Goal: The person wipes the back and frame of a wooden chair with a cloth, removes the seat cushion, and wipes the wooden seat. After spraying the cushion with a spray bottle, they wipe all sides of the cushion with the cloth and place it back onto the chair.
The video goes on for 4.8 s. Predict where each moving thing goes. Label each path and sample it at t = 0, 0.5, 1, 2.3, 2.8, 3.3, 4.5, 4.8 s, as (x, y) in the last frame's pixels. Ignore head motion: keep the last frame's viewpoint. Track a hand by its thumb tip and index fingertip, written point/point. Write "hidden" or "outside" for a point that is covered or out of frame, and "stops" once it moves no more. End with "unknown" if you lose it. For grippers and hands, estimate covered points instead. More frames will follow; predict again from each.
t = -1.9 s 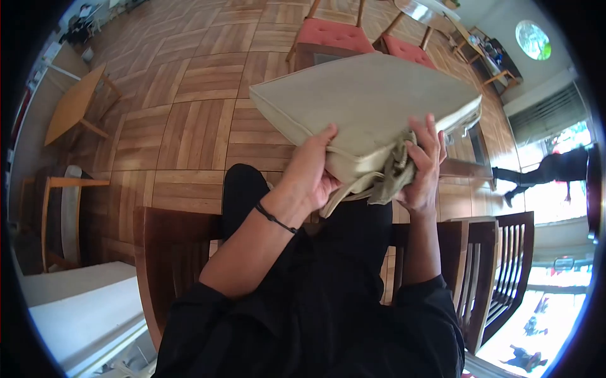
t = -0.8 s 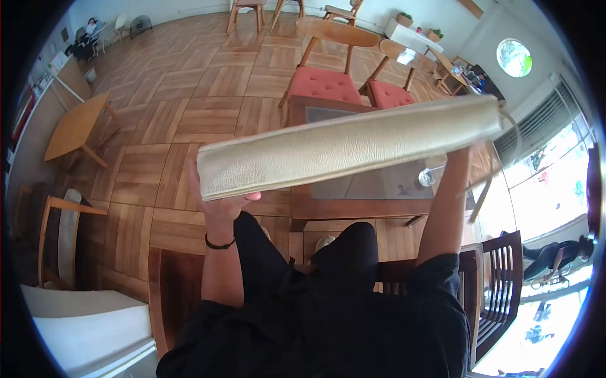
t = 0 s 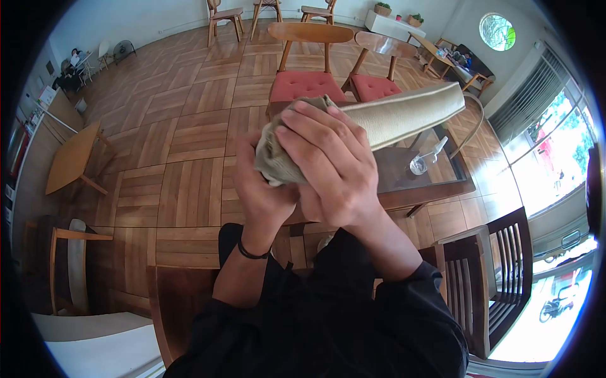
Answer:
beige seat cushion: (374, 125) (368, 135) (366, 134) (374, 138) (340, 126) (352, 130) (360, 120) (363, 114)
olive green cloth: (282, 146) (446, 107) (437, 100) (462, 105) (355, 101) (376, 111) (301, 123) (326, 118)
left hand: (313, 163)/(270, 138) (309, 175)/(254, 145) (313, 169)/(270, 135) (306, 177)/(266, 142) (321, 155)/(274, 132) (319, 165)/(271, 140) (316, 159)/(277, 144) (321, 164)/(281, 144)
right hand: (302, 164)/(287, 133) (460, 121)/(456, 102) (439, 121)/(438, 98) (470, 115)/(466, 97) (360, 140)/(347, 113) (395, 130)/(382, 115) (311, 172)/(293, 151) (343, 153)/(330, 137)

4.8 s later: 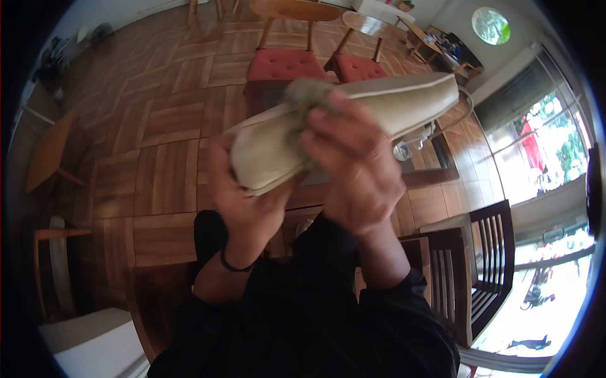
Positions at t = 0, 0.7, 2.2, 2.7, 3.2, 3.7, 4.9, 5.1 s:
beige seat cushion: (355, 102) (368, 121) (302, 63) (322, 112) (324, 104) (347, 115) (317, 124) (337, 117)
olive green cloth: (308, 106) (455, 83) outside (463, 73) (459, 74) (425, 80) (348, 106) (400, 80)
left hand: (300, 161)/(251, 138) (311, 167)/(253, 131) (217, 153)/(207, 131) (262, 137)/(268, 88) (232, 166)/(190, 120) (261, 160)/(217, 124) (265, 166)/(235, 134) (260, 162)/(231, 137)
right hand: (329, 151)/(312, 131) (460, 104)/(456, 83) outside (469, 82)/(461, 77) (457, 74)/(457, 71) (426, 85)/(423, 74) (364, 118)/(363, 92) (409, 94)/(408, 73)

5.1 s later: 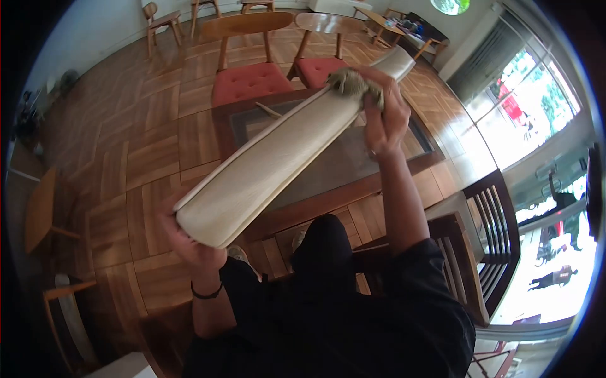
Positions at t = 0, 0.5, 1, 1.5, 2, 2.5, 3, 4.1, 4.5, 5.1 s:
beige seat cushion: (289, 146) (294, 147) (252, 154) (211, 166) (190, 154) (218, 103) (276, 10) outside (367, 4) hidden
olive green cloth: (353, 85) (399, 48) (259, 117) (215, 140) outside (410, 54) (408, 10) (396, 24) outside (108, 350)
left hand: (217, 215)/(187, 193) (202, 215)/(180, 197) (225, 195)/(186, 177) (223, 211)/(153, 184) (154, 261)/(96, 225) (134, 136)/(115, 97) (160, 63)/(140, 41) unknown
right hand: (367, 98)/(361, 75) (410, 52)/(406, 52) (267, 141)/(255, 110) (183, 125)/(196, 109) outside (427, 25)/(416, 22) (410, 3)/(404, 9) (477, 39)/(449, 35) unknown

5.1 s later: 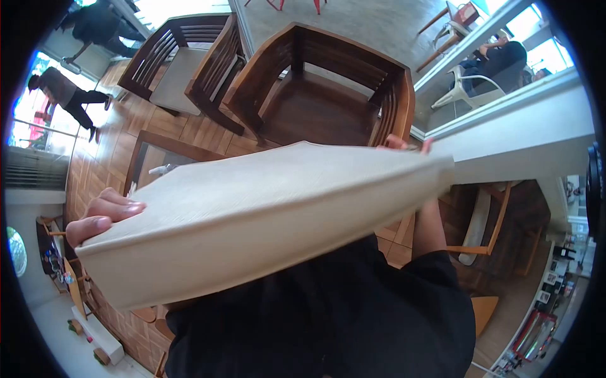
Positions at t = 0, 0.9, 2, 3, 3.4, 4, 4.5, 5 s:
beige seat cushion: (260, 213) (296, 162) (317, 129) stops
olive green cloth: (344, 129) (391, 221) (309, 177) (332, 136) (340, 107) (331, 107) (354, 106) (353, 152)
left hand: (117, 259)/(106, 223) (172, 151)/(194, 146) (291, 92)/(277, 85) (304, 134)/(283, 119) (303, 138)/(281, 122) (288, 133)/(269, 144) (291, 138)/(299, 145) (278, 137)/(285, 143)
right hand: (427, 138)/(384, 138) (409, 181)/(404, 176) (320, 164)/(317, 168) (335, 131)/(337, 130) (333, 113)/(339, 103) (328, 109)/(333, 101) (356, 108)/(356, 100) (355, 152)/(357, 151)

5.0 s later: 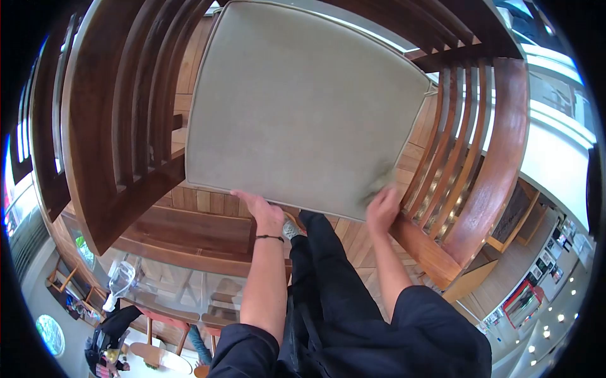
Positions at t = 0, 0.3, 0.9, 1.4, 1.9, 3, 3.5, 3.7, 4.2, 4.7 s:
olive green cloth: (379, 187) (390, 150) (308, 129) (332, 255) (331, 298) (378, 284) (360, 293) (345, 304) (325, 307) (337, 294)
clear spray bottle: (119, 282) (119, 282) (119, 282) (119, 282) (122, 278) (430, 189) (357, 297) (319, 291) (220, 288) (190, 330)
left hand: (229, 192)/(247, 176) (210, 181)/(230, 175) (317, 187)/(279, 170) (193, 299)/(162, 292) (108, 283)/(104, 284) (471, 188)/(469, 175) (392, 307)/(399, 296) (334, 304)/(336, 287) (200, 313)/(187, 311) (179, 344)/(164, 332)
right hand: (382, 190)/(385, 185) (407, 146)/(411, 151) (314, 131)/(314, 116) (333, 248)/(337, 240) (334, 293)/(341, 286) (386, 278)/(391, 270) (369, 289)/(373, 282) (353, 300)/(359, 292) (330, 304)/(336, 296) (345, 290)/(346, 281)

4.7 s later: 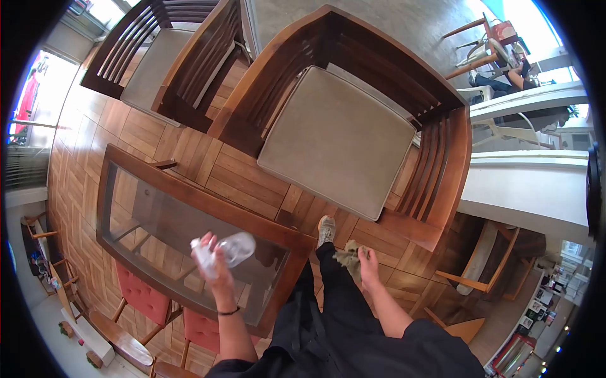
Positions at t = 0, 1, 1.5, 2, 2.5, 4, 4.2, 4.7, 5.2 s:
olive green cloth: (350, 260) (219, 79) (252, 66) (324, 8) (426, 68) (475, 213) (454, 150) (419, 218) (432, 163)
clear spray bottle: (225, 251) (214, 263) stops
left hand: (218, 248)/(203, 239) (219, 263)/(195, 266) (264, 235)/(238, 236) (245, 213)/(225, 217) (242, 215)/(223, 221) stops
right hand: (358, 251)/(357, 251) (225, 110)/(205, 92) (256, 73)/(247, 64) (338, 14)/(332, 5) (434, 75)/(432, 64) (469, 211)/(482, 200) (457, 157)/(459, 140) (424, 234)/(419, 228) (428, 187)/(423, 177)

